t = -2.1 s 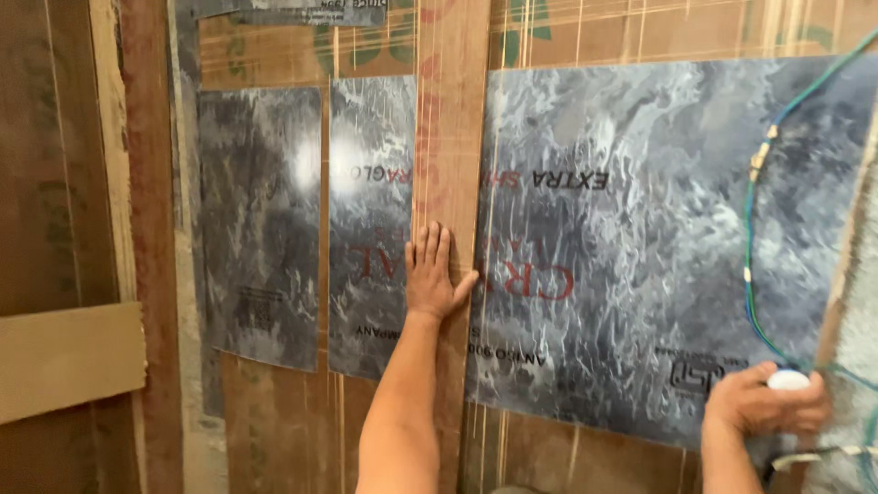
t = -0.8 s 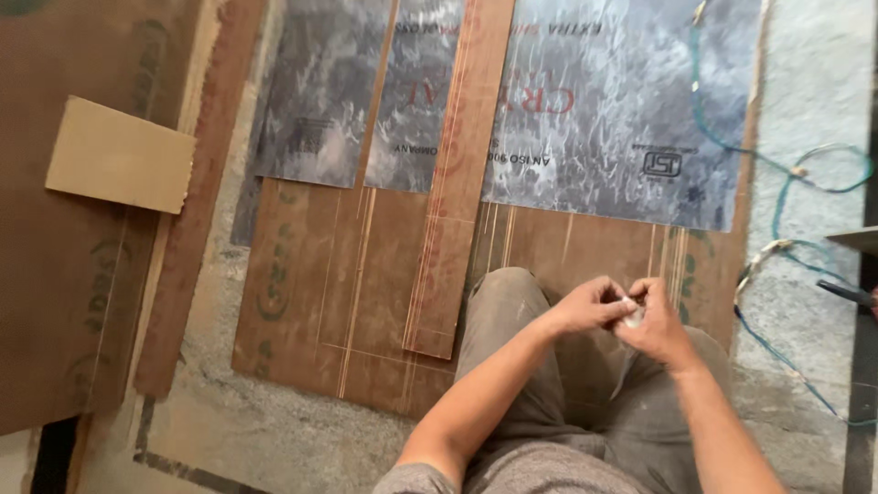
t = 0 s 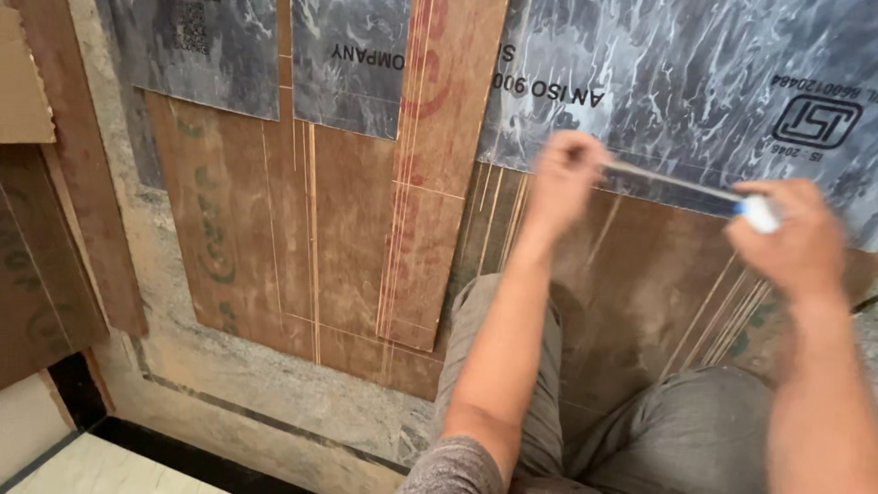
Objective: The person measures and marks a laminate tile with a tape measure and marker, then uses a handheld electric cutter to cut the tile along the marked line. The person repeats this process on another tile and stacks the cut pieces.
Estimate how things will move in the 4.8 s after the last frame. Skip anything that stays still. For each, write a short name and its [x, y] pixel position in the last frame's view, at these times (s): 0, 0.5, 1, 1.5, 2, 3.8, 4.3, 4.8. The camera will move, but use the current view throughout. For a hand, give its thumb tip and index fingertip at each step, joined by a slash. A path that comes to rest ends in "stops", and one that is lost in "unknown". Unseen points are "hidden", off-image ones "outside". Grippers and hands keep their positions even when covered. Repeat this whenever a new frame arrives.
white and blue tape measure: [759, 213] [815, 211] [793, 214] outside outside [838, 232] [854, 236] [850, 240]
yellow pen: hidden hidden hidden hidden hidden hidden [870, 268] [823, 234]
long plywood strip: [446, 110] [446, 110] [427, 81] [483, 28] [496, 91] stops
left hand: [601, 162]/[594, 157] [490, 146]/[488, 145] [503, 148]/[499, 142] [493, 146]/[488, 140] [489, 148]/[484, 141] [803, 269]/[824, 229] [791, 276]/[816, 233] [766, 292]/[789, 248]
right hand: [743, 222]/[754, 201] [779, 203]/[788, 190] [765, 209]/[780, 204] [837, 232]/[871, 223] [843, 227]/[860, 220] unknown

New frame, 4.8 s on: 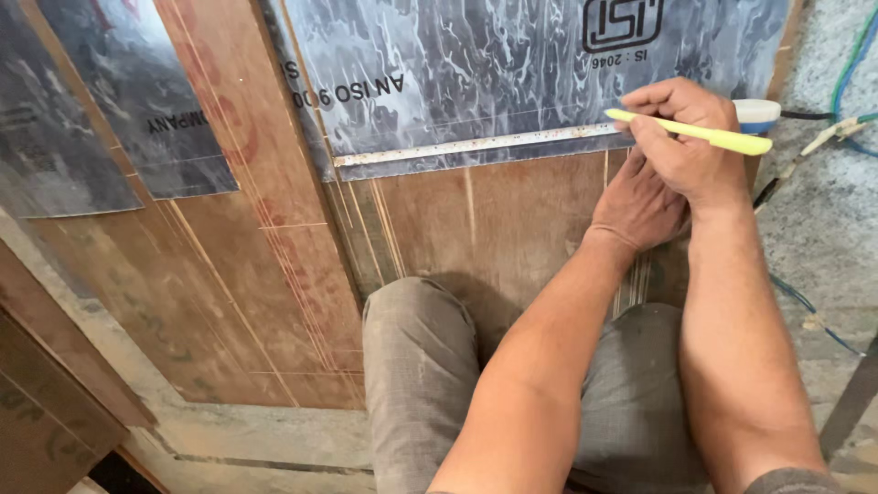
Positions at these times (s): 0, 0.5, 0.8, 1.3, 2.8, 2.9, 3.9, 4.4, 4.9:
yellow pen: [690, 130] [687, 118] [690, 120] [682, 123] [663, 126] stops
right hand: [639, 118]/[629, 107] [624, 123]/[628, 121] [628, 124]/[630, 122] [623, 126]/[620, 124] [606, 128]/[608, 127] stops

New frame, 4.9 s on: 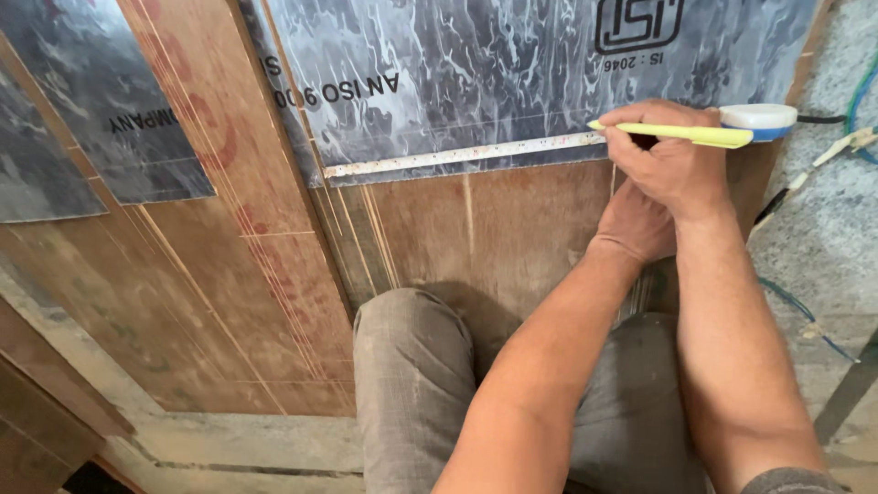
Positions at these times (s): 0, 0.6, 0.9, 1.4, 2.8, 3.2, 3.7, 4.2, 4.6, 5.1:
yellow pen: [672, 132] [673, 134] [672, 134] [689, 142] [702, 155] outside outside outside outside outside
left hand: [696, 210]/[706, 156] [698, 208]/[706, 157] [696, 210]/[705, 158] [701, 211]/[718, 164] [666, 189]/[678, 132] outside outside outside outside outside
right hand: [610, 129]/[612, 127] [608, 131]/[610, 131] [610, 131]/[612, 131] [618, 131]/[618, 128] [694, 142]/[700, 113] outside outside outside outside outside

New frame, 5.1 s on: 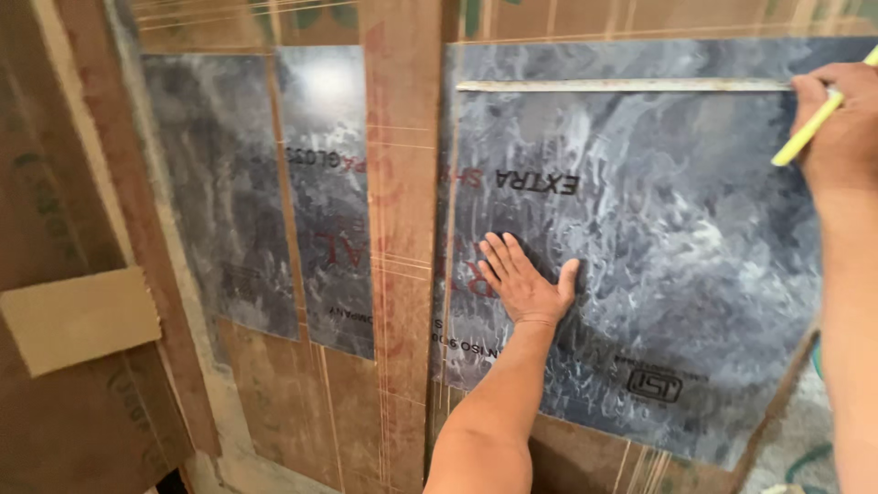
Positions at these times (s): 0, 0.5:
yellow pen: [815, 121] [844, 129]
right hand: [802, 90]/[803, 84] [838, 102]/[858, 90]

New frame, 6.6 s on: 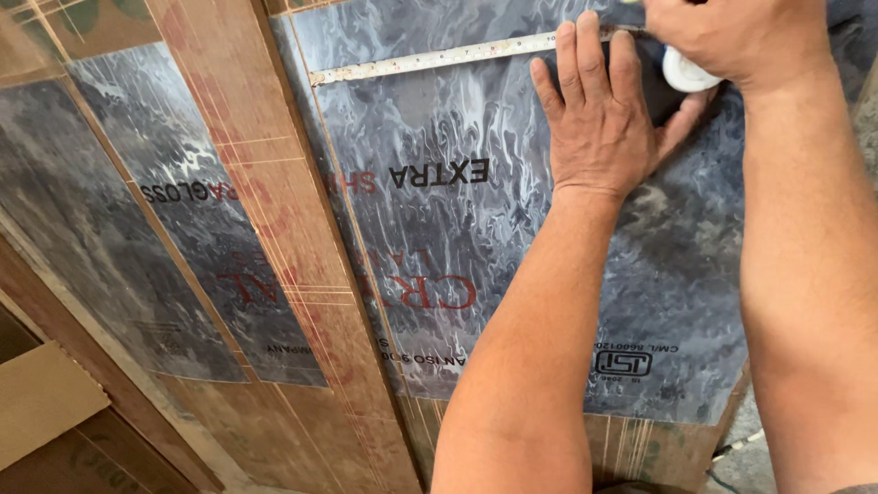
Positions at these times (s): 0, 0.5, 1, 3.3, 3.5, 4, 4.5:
white and blue tape measure: hidden [658, 56] [659, 41] [681, 472] stops
yellow pen: hidden [722, 91] [673, 63] hidden hidden hidden hidden
long plywood strip: [274, 192] [274, 192] [274, 192] [329, 410] [374, 483] [463, 484] [562, 428]
left hand: [700, 93]/[618, 32] [673, 98]/[612, 30] [644, 103]/[575, 50] outside outside outside/[491, 469] [536, 462]/[514, 439]

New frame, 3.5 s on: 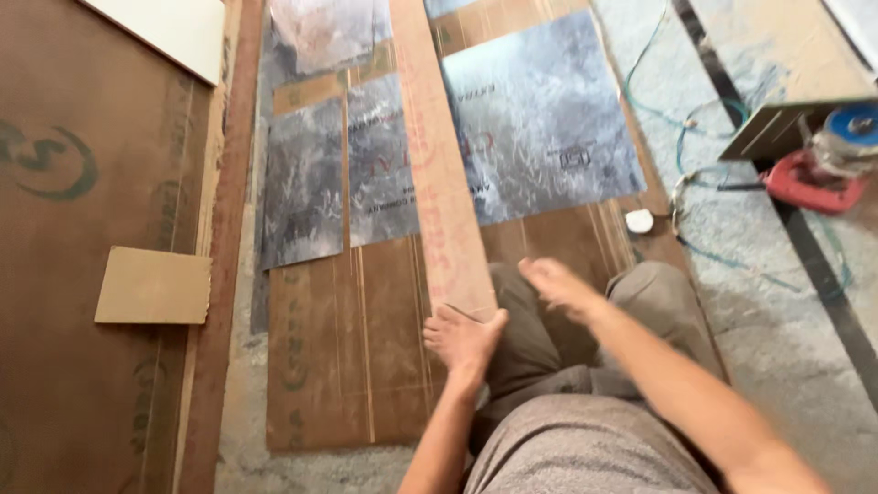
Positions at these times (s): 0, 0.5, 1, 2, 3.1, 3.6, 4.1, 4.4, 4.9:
long plywood strip: [439, 151] [483, 156] [531, 142] [529, 172] [519, 147] [520, 147] [525, 168] [524, 173] [524, 177]
left hand: [503, 316]/[438, 313] [526, 279]/[512, 289] [544, 265]/[529, 272] [507, 206]/[502, 203] [502, 173]/[501, 159] [502, 173]/[500, 159] [499, 179]/[499, 164] stops
right hand: [520, 254]/[518, 268] [545, 271]/[546, 281] [562, 258]/[567, 262] [517, 287]/[562, 251] [524, 310]/[562, 268] stops

